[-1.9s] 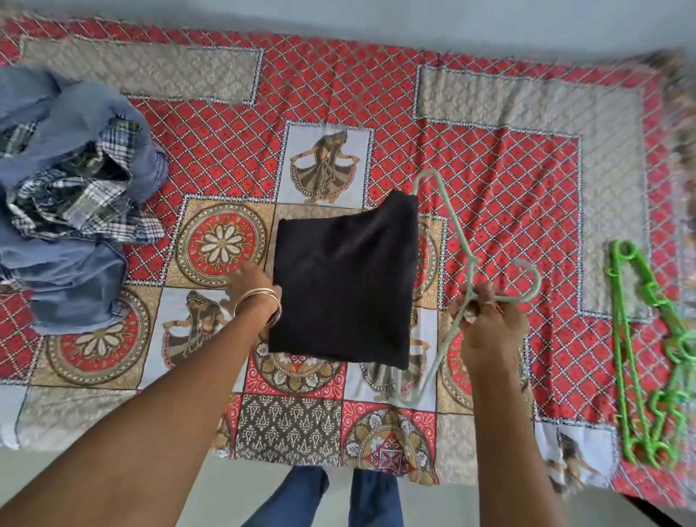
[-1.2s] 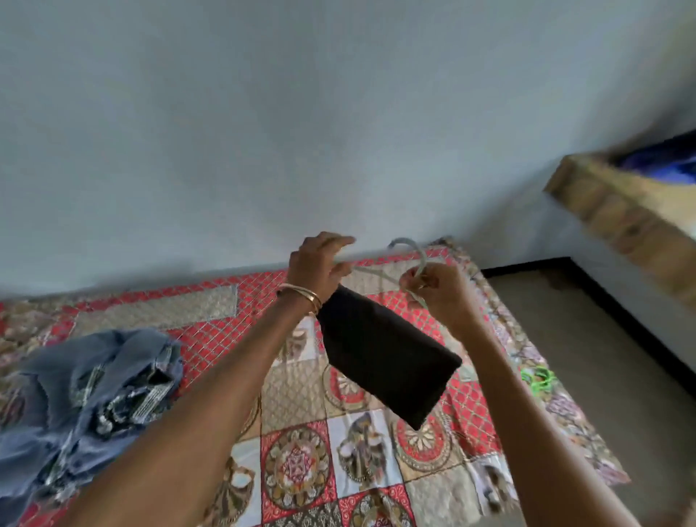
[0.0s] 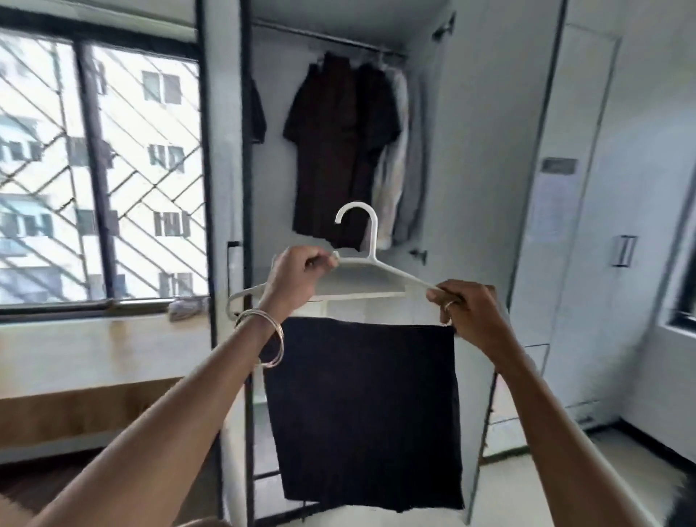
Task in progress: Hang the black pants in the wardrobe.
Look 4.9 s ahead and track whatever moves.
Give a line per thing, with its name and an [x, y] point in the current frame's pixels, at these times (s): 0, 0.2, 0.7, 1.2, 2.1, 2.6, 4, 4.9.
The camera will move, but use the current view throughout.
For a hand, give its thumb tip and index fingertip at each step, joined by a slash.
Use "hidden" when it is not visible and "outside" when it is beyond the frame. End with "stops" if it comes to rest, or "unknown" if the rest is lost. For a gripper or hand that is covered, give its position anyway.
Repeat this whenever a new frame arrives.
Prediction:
folded black pants: [368, 413] [392, 367] [374, 255] [324, 193] [289, 116] [274, 110] [303, 128] hidden
white plastic hanger: [370, 262] [400, 240] [374, 173] [337, 137] [293, 60] [272, 56] [311, 98] hidden
left hand: [342, 257]/[336, 264] [362, 249]/[364, 240] [345, 197]/[344, 177] [294, 149]/[294, 139] [250, 58]/[243, 43] [247, 53]/[246, 52] [286, 158]/[286, 151] [35, 512]/[30, 497]
right hand: [431, 293]/[428, 302] [445, 257]/[450, 265] [401, 182]/[401, 180] [354, 136]/[351, 136] [311, 57]/[306, 52] [288, 47]/[290, 39] [306, 149]/[304, 146] [118, 390]/[99, 400]

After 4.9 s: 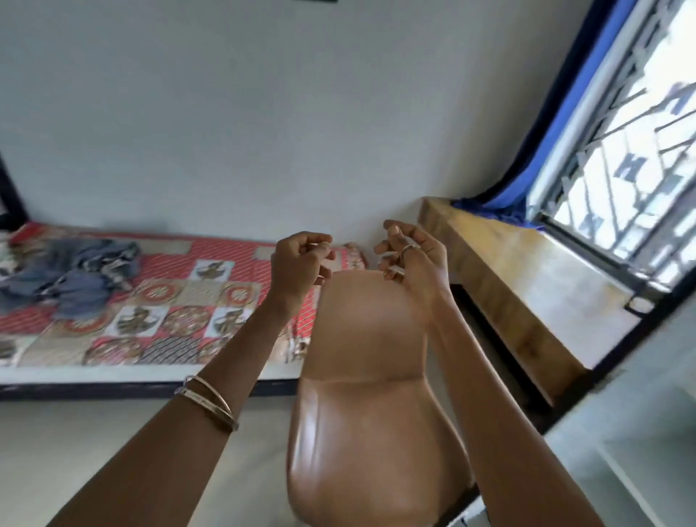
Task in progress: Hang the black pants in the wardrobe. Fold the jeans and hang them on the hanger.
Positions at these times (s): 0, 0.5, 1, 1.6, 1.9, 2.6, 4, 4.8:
grey-blue jeans: [71, 277] [71, 277] [71, 277] [71, 277] [71, 277] [54, 260] [26, 196] [75, 117]
left hand: [325, 248]/[332, 242] [169, 270]/[169, 268] [79, 255]/[79, 254] [33, 256]/[36, 257] [46, 268]/[50, 269] [52, 245]/[44, 229] [4, 122]/outside [54, 90]/[88, 123]
right hand: [390, 228]/[383, 227] [222, 258]/[210, 252] [132, 246]/[123, 245] [94, 247]/[88, 247] [103, 250]/[103, 253] [54, 230]/[54, 239] [12, 144]/[17, 134] [87, 13]/[73, 5]

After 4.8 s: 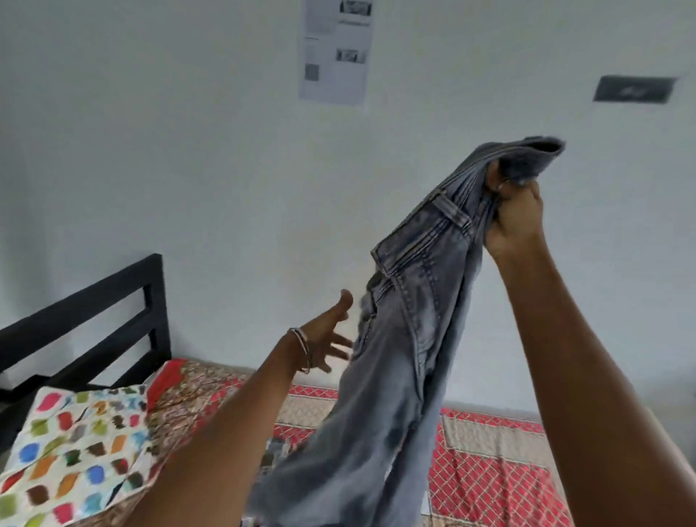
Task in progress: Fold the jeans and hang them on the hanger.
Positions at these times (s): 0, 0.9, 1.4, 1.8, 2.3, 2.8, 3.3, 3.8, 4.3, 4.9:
grey-blue jeans: [397, 359] [566, 352] [531, 358] [564, 375] [551, 392] [512, 382] [460, 398] [434, 388] [440, 372] [456, 376]
left hand: [347, 288]/[359, 318] [487, 233]/[488, 230] [531, 214]/[494, 218] [607, 228]/[578, 230] [618, 262]/[595, 198] [593, 226]/[566, 217] [546, 223]/[546, 213] [518, 207]/[516, 192] [508, 203]/[502, 187] [512, 211]/[496, 206]
right hand: [480, 165]/[478, 155] outside [678, 252]/[658, 260] [604, 241]/[591, 246] [601, 270]/[583, 265] [550, 347]/[562, 340] [494, 410]/[477, 397] [448, 410]/[439, 404] [472, 380]/[474, 383] [492, 387]/[504, 377]

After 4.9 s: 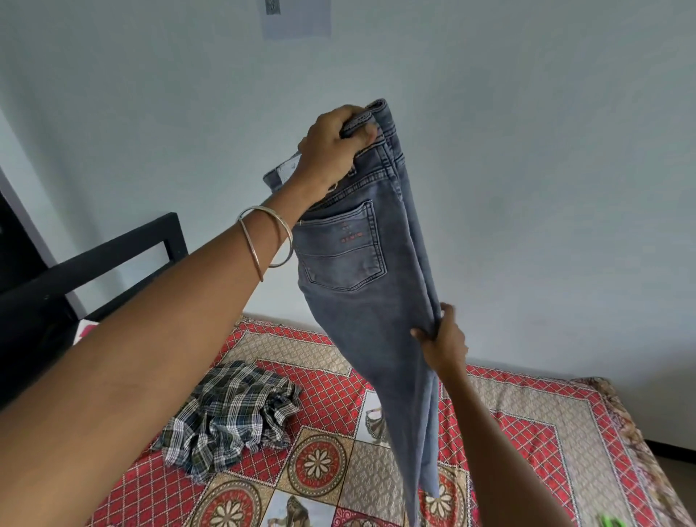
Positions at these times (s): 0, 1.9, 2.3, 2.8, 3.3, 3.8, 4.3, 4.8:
grey-blue jeans: [375, 315] [317, 526] outside [366, 517] [347, 508] [340, 503] [345, 510] [357, 520]
left hand: [378, 123]/[374, 121] outside/[219, 509] [357, 526]/[363, 506] outside/[464, 484] [327, 428]/[308, 424] [426, 516]/[425, 509] [424, 490]/[429, 491] [434, 505]/[436, 480]
right hand: [415, 328]/[433, 319] outside outside [492, 500]/[497, 494] [456, 515]/[457, 521] [452, 480]/[451, 497] [446, 521]/[429, 509] outside

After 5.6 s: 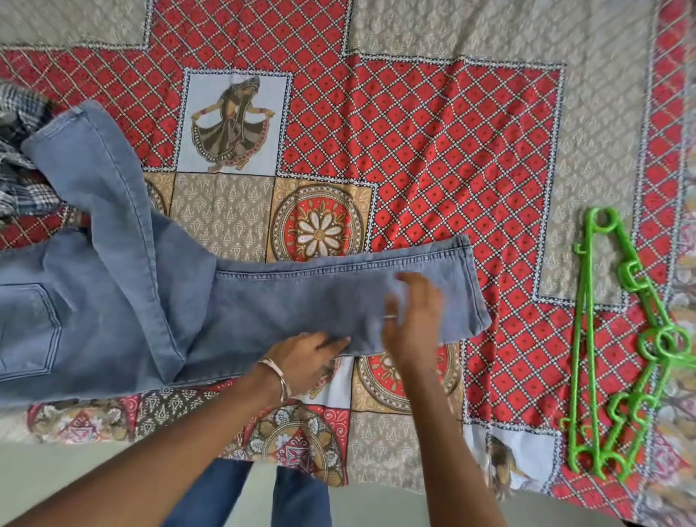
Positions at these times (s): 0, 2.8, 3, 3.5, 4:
grey-blue jeans: [196, 315] [188, 317] [209, 321] [209, 321] [218, 321]
left hand: [321, 372]/[341, 347] [253, 300]/[240, 291] [293, 356]/[284, 320] [333, 351]/[344, 301] [340, 273]/[337, 263]
right hand: [389, 306]/[391, 279] [417, 304]/[419, 305] [436, 298]/[438, 287] [474, 289]/[484, 295] [476, 275]/[487, 275]

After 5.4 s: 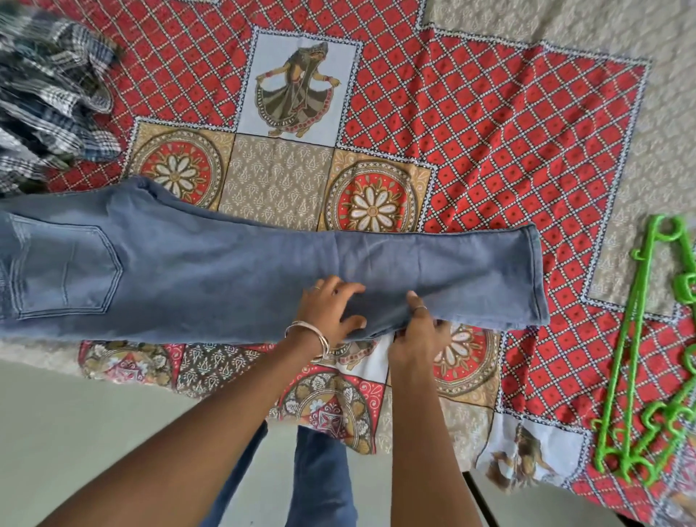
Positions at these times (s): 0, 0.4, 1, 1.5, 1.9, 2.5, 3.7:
grey-blue jeans: [261, 277] [206, 275] [101, 273] [83, 275] [83, 276] [97, 268] [98, 273]
left hand: [363, 317]/[361, 287] [187, 259]/[194, 256] [3, 289]/outside outside outside outside outside
right hand: [406, 295]/[427, 294] [258, 290]/[266, 278] [128, 376]/[114, 328] [79, 299]/[94, 260] [91, 223]/[105, 209] [141, 193]/[157, 197] [126, 198]/[111, 169]

